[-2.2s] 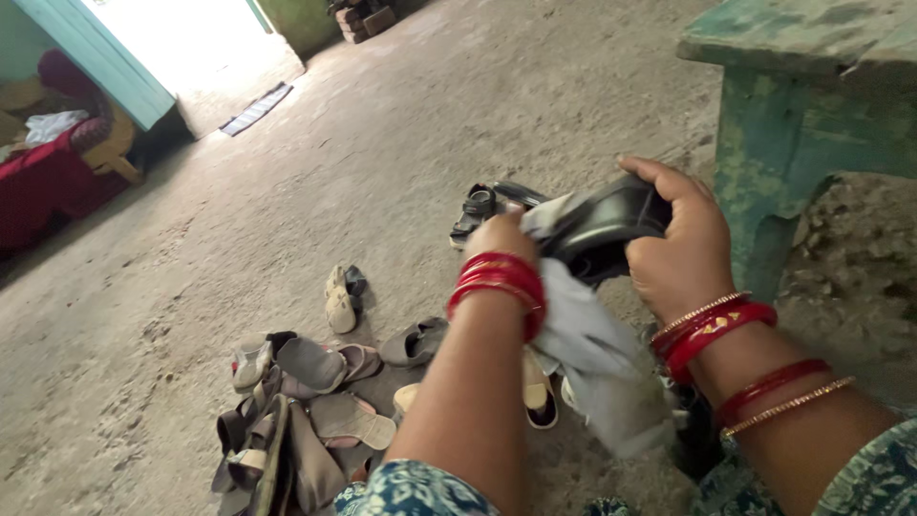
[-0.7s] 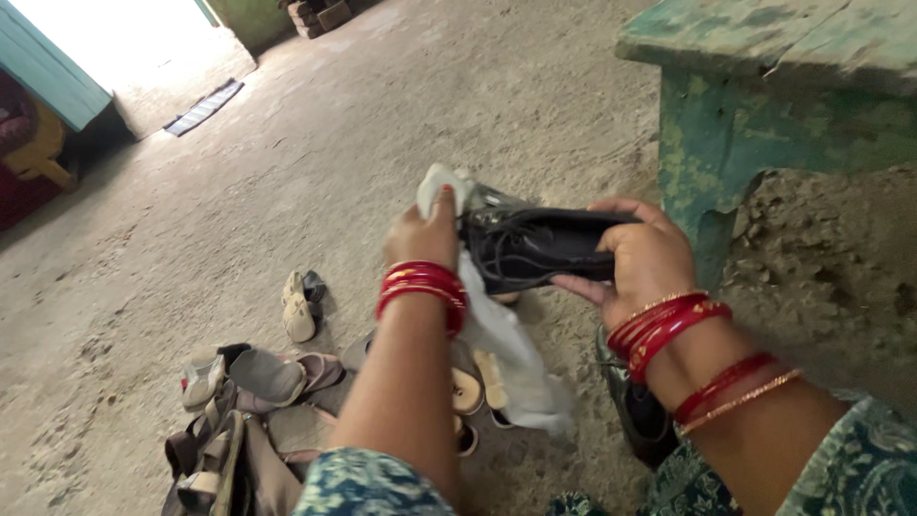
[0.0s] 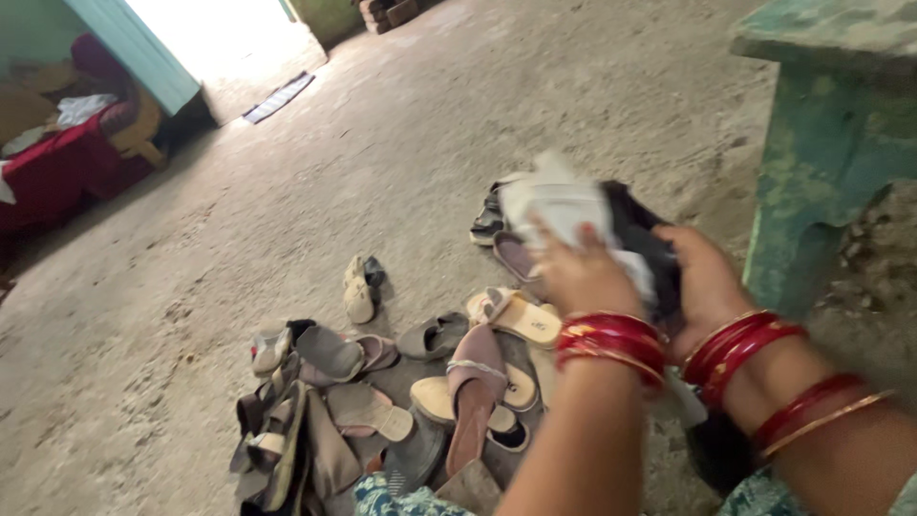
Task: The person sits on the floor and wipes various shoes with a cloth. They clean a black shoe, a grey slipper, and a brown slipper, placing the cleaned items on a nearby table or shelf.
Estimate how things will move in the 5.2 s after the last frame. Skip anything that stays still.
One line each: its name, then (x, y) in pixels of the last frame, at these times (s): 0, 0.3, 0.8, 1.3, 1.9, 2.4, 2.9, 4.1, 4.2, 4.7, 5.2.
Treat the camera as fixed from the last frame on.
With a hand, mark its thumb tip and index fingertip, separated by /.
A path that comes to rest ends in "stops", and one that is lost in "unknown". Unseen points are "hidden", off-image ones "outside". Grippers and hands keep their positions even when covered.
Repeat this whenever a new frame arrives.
black lace-up shoe: (638, 251) (632, 211) (637, 225) (631, 234) (621, 231) (631, 270) (623, 247) (686, 226) (681, 225) (634, 237) (634, 239)
white cloth: (566, 222) (584, 234) (590, 199) (576, 227) (576, 221) (540, 174) (584, 346) (644, 186) (633, 193) (582, 344) (555, 352)
left hand: (587, 232)/(532, 215) (636, 251)/(564, 234) (591, 215)/(577, 236) (563, 260)/(554, 255) (584, 257)/(540, 242) (563, 197)/(535, 180) (557, 219)/(552, 222) (668, 219)/(667, 180) (666, 203)/(654, 171) (514, 241)/(503, 242) (497, 243)/(490, 248)
right hand: (662, 234)/(622, 250) (638, 251)/(598, 266) (636, 247)/(602, 253) (609, 280)/(570, 283) (607, 277)/(585, 280) (633, 272)/(663, 222) (619, 266)/(638, 206) (645, 223)/(661, 181) (643, 223)/(668, 181) (677, 257)/(675, 187) (681, 248)/(677, 181)

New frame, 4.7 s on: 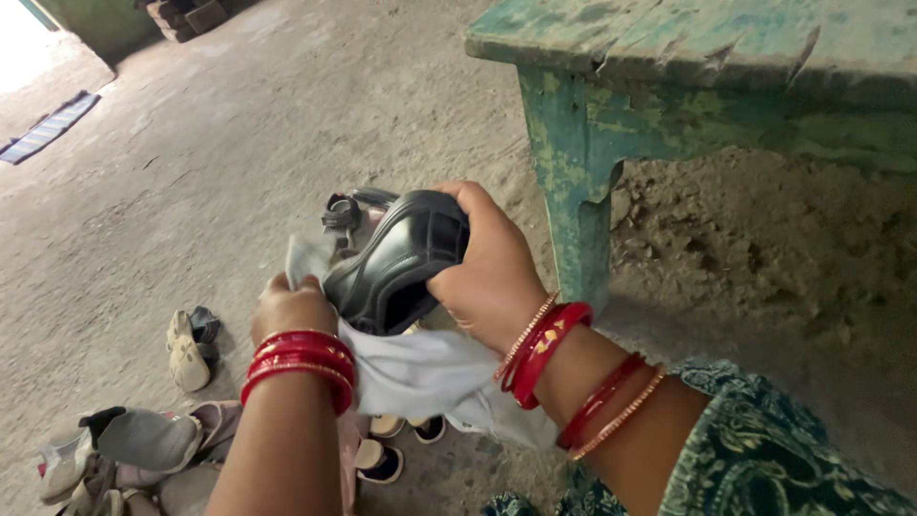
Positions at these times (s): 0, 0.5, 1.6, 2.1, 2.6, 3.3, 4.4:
black lace-up shoe: (398, 261) (397, 263) (428, 287) (424, 297) (420, 307) (431, 303) (499, 448)
white cloth: (408, 365) (383, 383) (397, 272) (423, 251) (392, 233) (381, 439) (381, 439)
left hand: (309, 277)/(302, 278) (288, 283)/(289, 288) (379, 264)/(369, 252) (435, 316)/(415, 261) (346, 266)/(349, 266) (341, 312)/(317, 286) (438, 437)/(429, 436)
right hand: (443, 273)/(426, 202) (443, 263)/(425, 196) (436, 276)/(424, 301) (416, 246)/(367, 268) (418, 288)/(395, 305) (436, 280)/(430, 269) (528, 435)/(554, 434)

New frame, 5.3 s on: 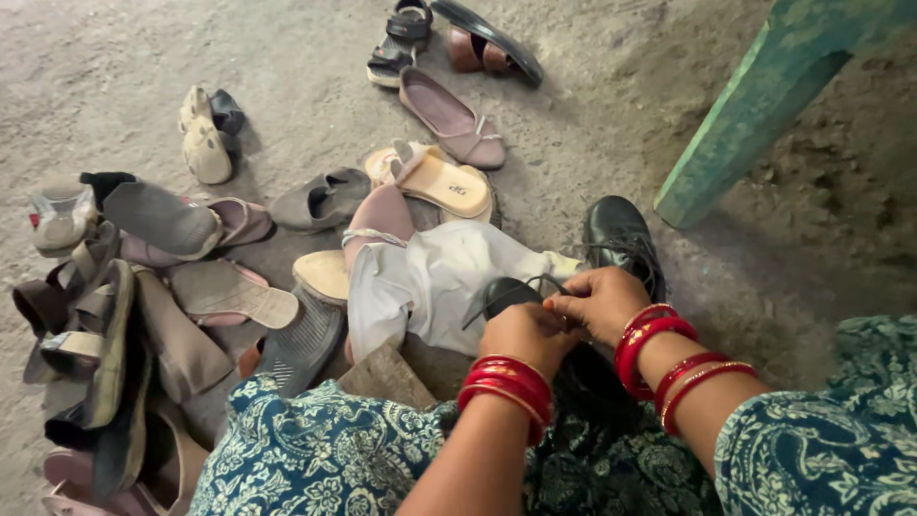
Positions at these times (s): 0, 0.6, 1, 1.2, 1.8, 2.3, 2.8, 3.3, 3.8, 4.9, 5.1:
black lace-up shoe: (559, 344) (567, 354) (564, 358) (568, 356) (558, 353) (555, 349) (570, 340) (577, 331) (537, 322) (547, 336) (541, 341)
left hand: (579, 339)/(556, 331) (563, 317)/(567, 319) (566, 326)/(568, 322) (556, 328)/(556, 320) (556, 327)/(532, 321) (516, 321)/(503, 327) (542, 363)/(525, 353) (520, 277)/(536, 287) (500, 285)/(513, 299) (512, 304)/(519, 309) (503, 303)/(513, 303)
right hand: (550, 302)/(554, 312) (565, 284)/(558, 290) (565, 303)/(559, 318) (562, 323)/(555, 330) (559, 309)/(561, 313) (561, 306)/(556, 307) (568, 301)/(568, 278) (568, 287)/(570, 269) (558, 278)/(563, 293) (572, 275)/(577, 279) (564, 266)/(555, 276)

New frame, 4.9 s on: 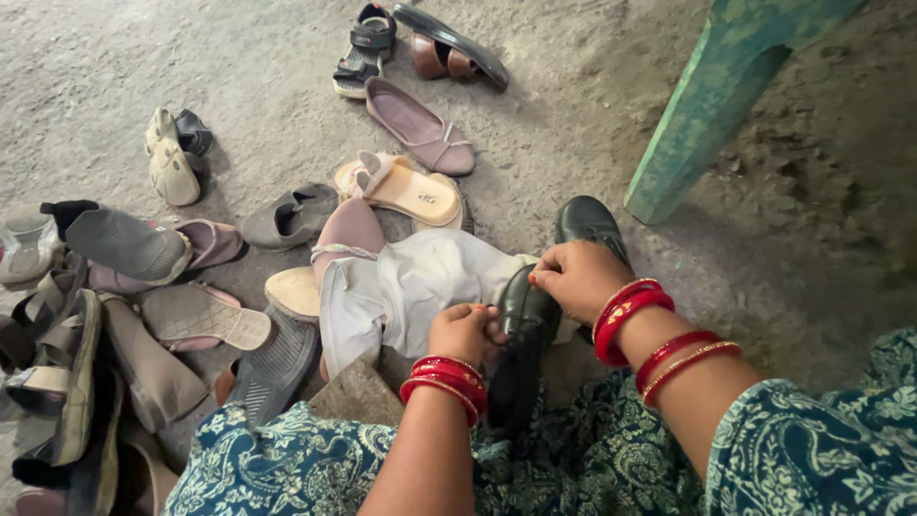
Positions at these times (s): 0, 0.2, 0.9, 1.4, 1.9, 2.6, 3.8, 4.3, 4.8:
black lace-up shoe: (521, 341) (517, 346) (519, 352) (515, 361) (518, 351) (522, 345) (525, 334) (528, 340) (526, 306)
left hand: (488, 310)/(494, 315) (479, 309)/(489, 309) (511, 326)/(519, 322) (511, 314)/(517, 330) (502, 313)/(504, 315) (516, 345)/(513, 335) (506, 325)/(495, 318) (513, 358)/(485, 302) (512, 337)/(484, 268)
right hand: (541, 279)/(548, 283) (534, 270)/(525, 280) (514, 311)/(497, 307) (517, 325)/(514, 296) (519, 331)/(517, 320) (522, 342)/(514, 334) (544, 324)/(543, 328) (539, 337)/(550, 338) (537, 317)/(550, 266)

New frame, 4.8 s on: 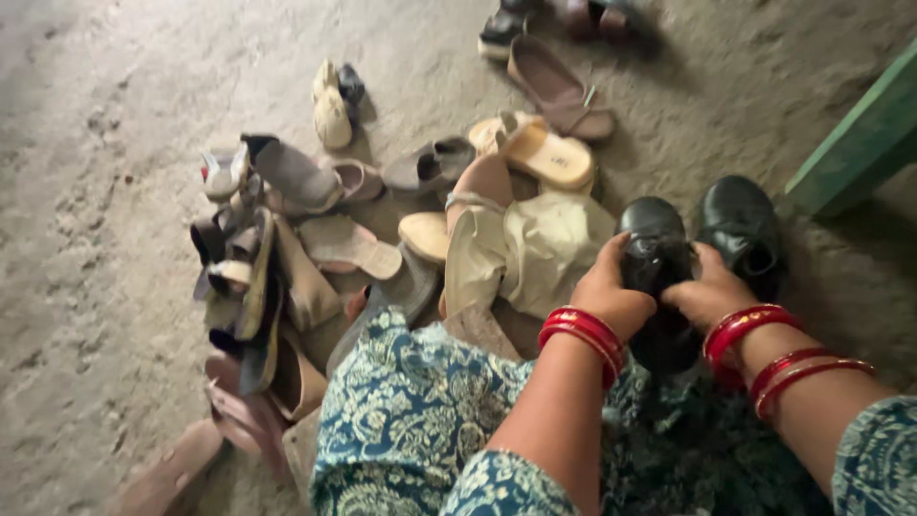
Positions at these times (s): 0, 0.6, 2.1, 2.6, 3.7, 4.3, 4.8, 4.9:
black lace-up shoe: (659, 280) outside hidden hidden hidden hidden hidden hidden
white cloth: (527, 252) (527, 252) (527, 252) (527, 252) (546, 251) (541, 254) (597, 235) (589, 216)
black lace-up shoe: (742, 236) (742, 236) (742, 236) (742, 236) (680, 232) (679, 237) (662, 284) (653, 272)
left hand: (646, 303)/(622, 234) outside unknown
right hand: (667, 294)/(688, 246) outside unknown

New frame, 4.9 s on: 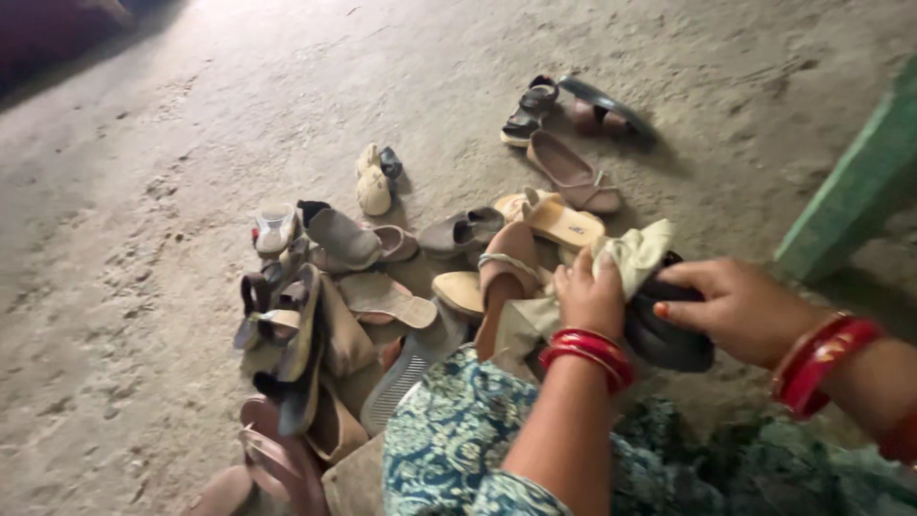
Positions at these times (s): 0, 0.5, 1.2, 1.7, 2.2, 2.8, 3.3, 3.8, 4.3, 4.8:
white cloth: (609, 272) (729, 259) (719, 223) (685, 233) (665, 211) (796, 204) (844, 182) (860, 183) outside (756, 327)
black lace-up shoe: (666, 318) (787, 323) (773, 281) (763, 250) (758, 200) (818, 235) (885, 231) (893, 224) (903, 217) (913, 208)
left hand: (623, 258)/(614, 241) (740, 254)/(705, 236) (775, 220)/(733, 193) (648, 218)/(672, 210) (650, 215)/(637, 189) (790, 146)/(740, 185) (822, 165)/(783, 202) (855, 202)/(807, 191) outside/(856, 162) (742, 175)/(731, 174)
right hand: (660, 315)/(650, 306) (723, 252)/(708, 258) (741, 194)/(715, 205) (701, 240)/(718, 198) (727, 245)/(728, 177) (776, 263)/(773, 209) (827, 261)/(828, 192) (835, 230)/(832, 209) (877, 186)/(879, 146) (865, 264)/(831, 157)

